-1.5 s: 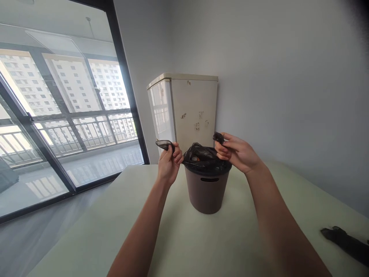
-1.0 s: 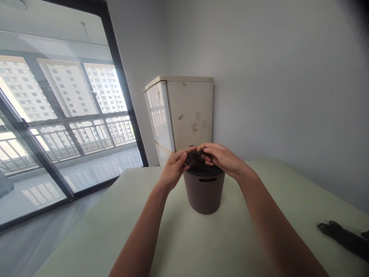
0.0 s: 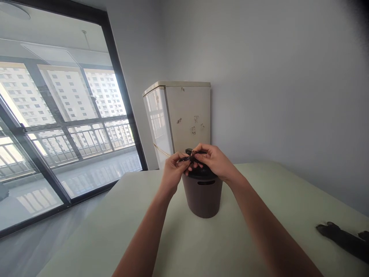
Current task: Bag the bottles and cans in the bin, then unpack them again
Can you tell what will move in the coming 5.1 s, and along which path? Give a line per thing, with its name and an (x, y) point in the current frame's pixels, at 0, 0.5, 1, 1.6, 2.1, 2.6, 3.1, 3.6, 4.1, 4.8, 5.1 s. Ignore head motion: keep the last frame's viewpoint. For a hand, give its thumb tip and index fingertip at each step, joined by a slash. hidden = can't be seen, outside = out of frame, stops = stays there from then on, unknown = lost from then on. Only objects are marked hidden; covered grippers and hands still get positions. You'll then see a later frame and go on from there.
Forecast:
black trash bag filled with bottles and cans: (198, 166) (199, 163) (200, 167) (196, 165) (198, 163) (198, 162) (196, 168) (196, 166) (196, 164) (197, 161) (203, 155)
left hand: (192, 159)/(189, 161) (195, 159)/(188, 161) (198, 164)/(203, 161) (193, 158)/(197, 161) (183, 155)/(187, 155) (179, 156)/(183, 158) (190, 163)/(194, 157) (191, 161)/(195, 157) (192, 160)/(195, 158) (191, 157)/(191, 154) (192, 158)/(184, 150)
right hand: (193, 154)/(195, 156) (196, 149)/(200, 152) (197, 154)/(203, 149) (194, 165)/(199, 169) (206, 155)/(207, 159) (220, 151)/(220, 155) (197, 159)/(190, 159) (196, 166)/(194, 168) (193, 171)/(190, 173) (200, 153)/(198, 157) (205, 144)/(203, 143)

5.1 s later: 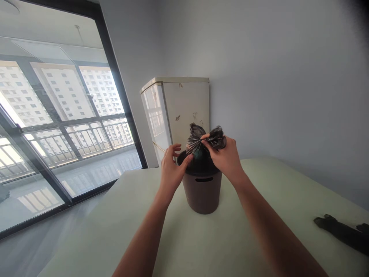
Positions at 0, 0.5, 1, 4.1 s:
black trash bag filled with bottles and cans: (201, 152) (212, 143) (234, 136) hidden
left hand: (191, 155)/(183, 147) (204, 167)/(191, 145) (205, 171)/(192, 145) (198, 160)/(198, 159)
right hand: (204, 140)/(202, 140) (237, 128)/(230, 129) (277, 125)/(270, 126) unknown

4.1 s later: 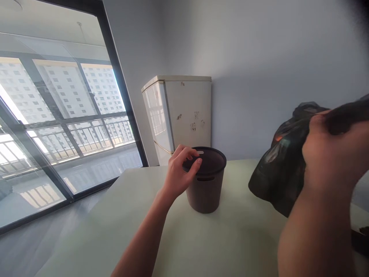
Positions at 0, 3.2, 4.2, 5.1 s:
empty black trash bag: (360, 242) (227, 169) (218, 168) (221, 172)
left hand: (200, 160)/(200, 159) (211, 170)/(208, 157) (167, 146)/(173, 150) (205, 164)/(206, 167)

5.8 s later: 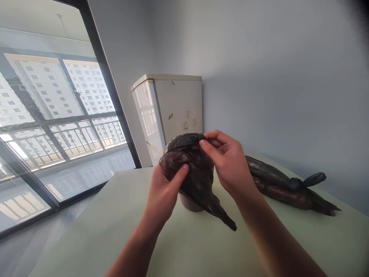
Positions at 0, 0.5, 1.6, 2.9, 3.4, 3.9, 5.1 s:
empty black trash bag: (193, 169) (172, 190) (159, 201) (147, 169) (171, 172) (189, 168) (190, 167)
left hand: (190, 163)/(191, 156) (156, 150)/(149, 148) unknown
right hand: (200, 141)/(202, 142) (246, 129)/(251, 125) (188, 159)/(188, 157) unknown

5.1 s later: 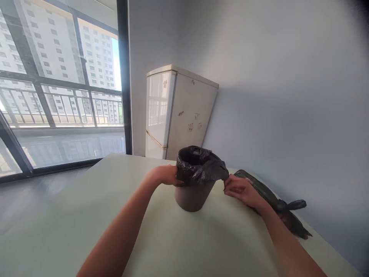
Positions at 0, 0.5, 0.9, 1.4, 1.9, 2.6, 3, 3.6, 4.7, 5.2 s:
brown plastic waste bin: (193, 190) (193, 190) (193, 190) (193, 190) (193, 190) (193, 190) (195, 189) (201, 176) (246, 162) (236, 172)
empty black trash bag: (199, 166) (201, 167) (199, 168) (201, 168) (197, 171) (199, 172) (198, 170) (203, 161) (252, 151) (243, 161)

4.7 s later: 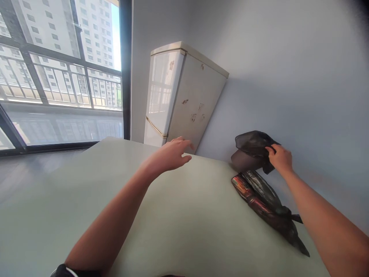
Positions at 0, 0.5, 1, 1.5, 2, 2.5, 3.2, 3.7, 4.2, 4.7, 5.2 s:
brown plastic waste bin: (247, 157) (235, 166) stops
black trash bag filled with bottles and cans: (265, 204) (265, 204) (265, 204) (267, 215) (193, 190) (191, 186) (190, 181) (191, 173) (188, 172) (195, 171) (186, 171)
empty black trash bag: (254, 147) (244, 156) stops
left hand: (191, 157)/(195, 152) (192, 159)/(196, 154) (192, 156)/(195, 153) (187, 171)/(192, 174) (175, 181)/(177, 174) (178, 183)/(178, 177) (177, 182)/(174, 176) (159, 170)/(157, 166) (161, 165)/(164, 165) (178, 184)/(179, 176) (158, 164)/(159, 168)
right hand: (267, 146)/(268, 152) (251, 155)/(253, 158) (265, 154)/(265, 153) (266, 215)/(263, 203) (192, 187)/(195, 173) (195, 186)/(192, 185) (198, 182)/(197, 183) (215, 176)/(217, 180) unknown

